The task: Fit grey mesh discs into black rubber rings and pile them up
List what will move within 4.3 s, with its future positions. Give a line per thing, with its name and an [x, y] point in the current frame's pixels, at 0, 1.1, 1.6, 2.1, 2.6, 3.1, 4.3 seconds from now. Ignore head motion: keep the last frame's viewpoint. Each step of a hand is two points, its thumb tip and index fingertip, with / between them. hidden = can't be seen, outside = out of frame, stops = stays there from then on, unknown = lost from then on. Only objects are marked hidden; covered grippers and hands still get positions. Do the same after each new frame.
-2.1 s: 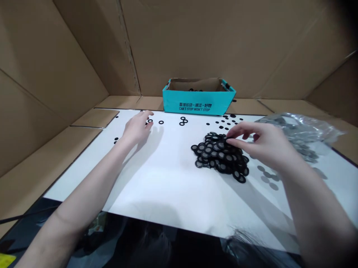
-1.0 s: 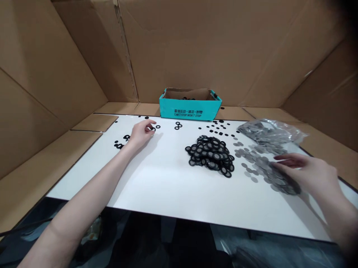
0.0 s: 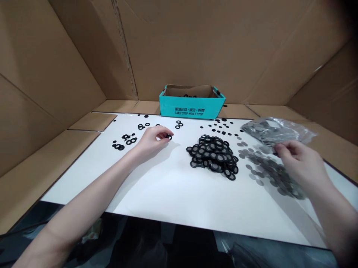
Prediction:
black rubber ring: [169, 138] [186, 147] [190, 148] [190, 151] [189, 156] stops
grey mesh disc: [274, 149] [189, 146] [191, 148] [190, 151] [189, 156] stops
left hand: [169, 140]/[172, 137] [188, 153]/[190, 139] [190, 152]/[193, 141] [191, 151]/[191, 139] [187, 157]/[191, 150] [188, 156]/[193, 149] [189, 158]/[194, 148]
right hand: [276, 148]/[276, 152] [190, 145]/[191, 146] [191, 148]/[195, 145] [189, 154]/[196, 146] [191, 157]/[206, 150] [191, 156]/[199, 150] [191, 156]/[208, 152]

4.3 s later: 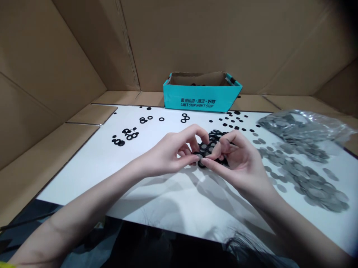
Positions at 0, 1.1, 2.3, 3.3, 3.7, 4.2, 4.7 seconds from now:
left hand: [199, 159]/[205, 147] [192, 161]/[203, 157] [197, 158]/[203, 147] [196, 160]/[203, 152] [195, 160]/[206, 153] [194, 158]/[206, 151] [203, 158]/[204, 142]
right hand: [201, 157]/[223, 153] [200, 159]/[213, 157] [203, 157]/[214, 155] [202, 159]/[222, 155] [201, 158]/[212, 154] [205, 158]/[214, 157] [204, 153]/[217, 147]

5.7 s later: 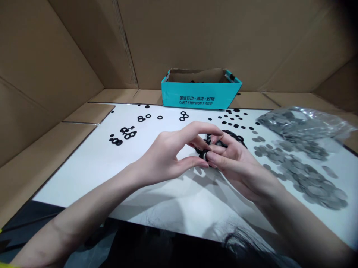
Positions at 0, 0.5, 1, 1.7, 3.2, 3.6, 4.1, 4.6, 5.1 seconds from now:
black rubber ring: [206, 156] [204, 158] [202, 155] [209, 148] [199, 159] [205, 153] [200, 159] [205, 154] [203, 156]
grey mesh disc: [206, 156] [204, 158] [202, 155] [209, 148] [199, 159] [205, 153] [200, 159] [205, 154] [203, 156]
left hand: [210, 164]/[222, 141] [203, 155]/[211, 145] [210, 145]/[203, 132] [211, 141]/[202, 130] [195, 158]/[225, 158] [202, 158]/[216, 142] [189, 157]/[221, 152] [199, 159]/[209, 143] [194, 157]/[209, 144]
right hand: [205, 152]/[213, 143] [198, 161]/[214, 149] [197, 163]/[212, 143] [207, 151]/[221, 143] [202, 161]/[208, 147] [204, 153]/[221, 141] [204, 162]/[208, 150] [205, 154]/[224, 141] [205, 155]/[209, 146]

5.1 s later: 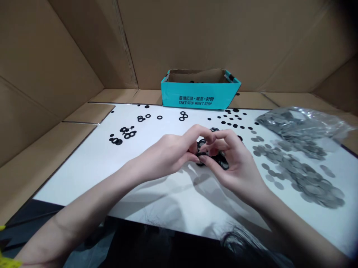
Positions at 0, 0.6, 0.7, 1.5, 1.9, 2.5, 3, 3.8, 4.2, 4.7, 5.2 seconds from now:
black rubber ring: [201, 156] [229, 138] [231, 138] hidden hidden hidden hidden hidden hidden hidden hidden
grey mesh disc: [201, 156] [229, 138] [231, 138] hidden hidden hidden hidden hidden hidden hidden hidden
black rubber ring: hidden [134, 131] [134, 131] [140, 122] [148, 117] [194, 144] [201, 146] [201, 155] [203, 158] [202, 157] [198, 163]
grey mesh disc: hidden hidden hidden [296, 165] [269, 160] [208, 149] [202, 146] [201, 154] [203, 157] [202, 157] [198, 163]
left hand: [193, 156]/[208, 144] [136, 137]/[134, 130] [136, 137]/[133, 132] [145, 126]/[143, 122] [155, 123]/[153, 116] [200, 151]/[198, 142] [205, 150]/[204, 141] [205, 158]/[198, 132] [204, 161]/[202, 139] [199, 158]/[206, 139] [194, 162]/[210, 153]
right hand: [204, 155]/[207, 146] [231, 138]/[230, 138] [235, 137]/[234, 135] [298, 167]/[300, 167] unknown

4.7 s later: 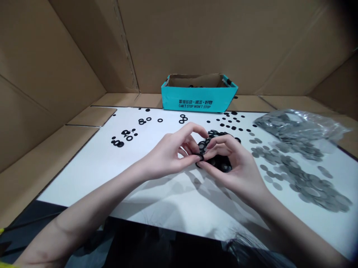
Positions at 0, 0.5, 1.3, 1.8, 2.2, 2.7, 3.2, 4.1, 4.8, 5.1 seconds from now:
left hand: [198, 159]/[205, 141] [194, 162]/[208, 154] [195, 163]/[209, 157] [196, 161]/[208, 151] [195, 164]/[208, 156] [198, 160]/[204, 152] [194, 160]/[204, 154] [193, 163]/[208, 157] [194, 163]/[207, 156] [206, 167]/[214, 145]
right hand: [201, 161]/[210, 150] [200, 164]/[211, 155] [202, 163]/[216, 155] [203, 162]/[210, 149] [202, 164]/[214, 152] [204, 160]/[215, 154] [204, 160]/[210, 153] [202, 163]/[213, 154] [203, 162]/[217, 155] [204, 159]/[218, 147]

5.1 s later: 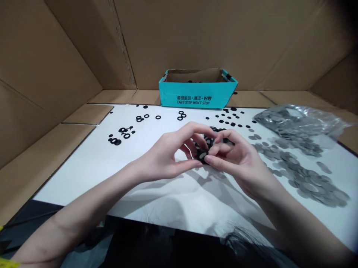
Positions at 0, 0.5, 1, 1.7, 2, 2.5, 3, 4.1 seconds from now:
black rubber ring: [204, 158] [207, 158] [199, 155] [206, 157] [208, 152] [202, 161] [223, 136] hidden
grey mesh disc: [204, 158] [207, 158] [199, 155] [206, 157] [208, 152] [202, 161] [223, 136] hidden
left hand: [204, 164]/[212, 142] [210, 165]/[217, 143] [199, 161]/[207, 145] [212, 167]/[232, 139] [209, 157]/[215, 139] [195, 157]/[218, 147] [150, 115]/[151, 107] [127, 132]/[125, 125]
right hand: [202, 156]/[216, 144] [208, 154]/[213, 144] [198, 155]/[217, 146] [207, 158]/[210, 147] [206, 152]/[216, 141] [198, 161]/[207, 149] [227, 135]/[227, 136] [307, 166]/[311, 166]

